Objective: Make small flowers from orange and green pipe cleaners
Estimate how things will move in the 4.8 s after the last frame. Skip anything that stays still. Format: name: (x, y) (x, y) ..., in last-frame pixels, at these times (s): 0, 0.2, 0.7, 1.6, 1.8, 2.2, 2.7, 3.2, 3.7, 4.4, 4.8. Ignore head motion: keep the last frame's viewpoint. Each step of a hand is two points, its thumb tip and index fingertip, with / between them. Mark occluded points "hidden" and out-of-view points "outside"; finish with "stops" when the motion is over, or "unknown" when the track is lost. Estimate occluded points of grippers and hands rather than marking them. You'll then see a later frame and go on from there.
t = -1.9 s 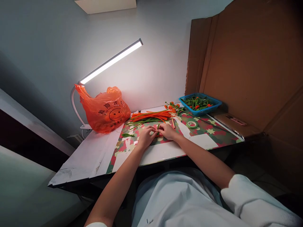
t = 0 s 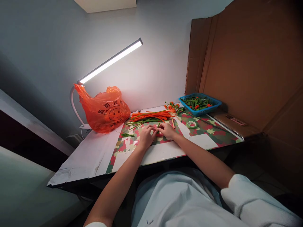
left hand: (156, 130)/(156, 132) (157, 130)/(156, 132) (157, 130)/(157, 132) (159, 132)/(158, 136) (160, 134)/(157, 137) (160, 136)/(157, 139) (160, 134)/(158, 138) (158, 131)/(156, 134) (158, 132)/(156, 136) (157, 131)/(157, 136) (155, 131)/(155, 136)

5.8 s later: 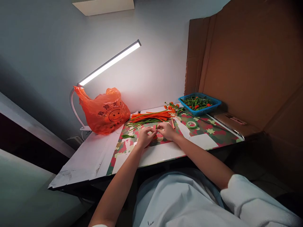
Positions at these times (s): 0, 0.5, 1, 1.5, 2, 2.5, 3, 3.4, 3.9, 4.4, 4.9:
orange pipe-cleaner flower with green stem: (156, 132) (155, 134) (156, 135) (156, 135) (155, 136) stops

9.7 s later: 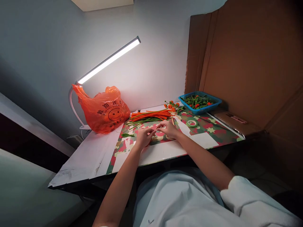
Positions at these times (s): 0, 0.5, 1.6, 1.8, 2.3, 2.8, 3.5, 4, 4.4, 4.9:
orange pipe-cleaner flower with green stem: (151, 134) (151, 133) (147, 123) (150, 121) (152, 122) (153, 122) (153, 127) (152, 130) (156, 130) (154, 127)
left hand: (157, 131)/(157, 134) (157, 131)/(155, 133) (154, 125)/(156, 124) (153, 125)/(155, 125) (154, 127)/(155, 128) (156, 128)/(155, 129) (156, 132)/(157, 127) (156, 131)/(157, 128) (157, 131)/(157, 131) (156, 130)/(156, 131)
right hand: (156, 129)/(155, 129) (155, 130)/(155, 130) (152, 124)/(155, 129) (151, 125)/(154, 131) (151, 131)/(152, 135) (151, 131)/(155, 137) (153, 131)/(155, 135) (153, 131)/(158, 135) (152, 132)/(157, 136) (151, 133)/(156, 136)

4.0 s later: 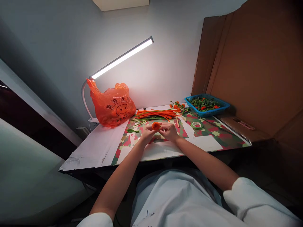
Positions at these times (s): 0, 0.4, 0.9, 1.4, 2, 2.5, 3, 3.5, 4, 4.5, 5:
orange pipe-cleaner flower with green stem: (156, 127) (160, 128) (159, 125) (157, 121) (162, 121) (160, 124) (159, 126) stops
right hand: (158, 129)/(162, 134) (157, 130)/(161, 134) (155, 130)/(160, 134) (158, 124)/(159, 117) (164, 117)/(162, 121) (160, 120)/(162, 124) (160, 124)/(163, 127) (161, 127)/(164, 130) (161, 124)/(164, 128) (161, 127)/(163, 131) (161, 126)/(158, 125)

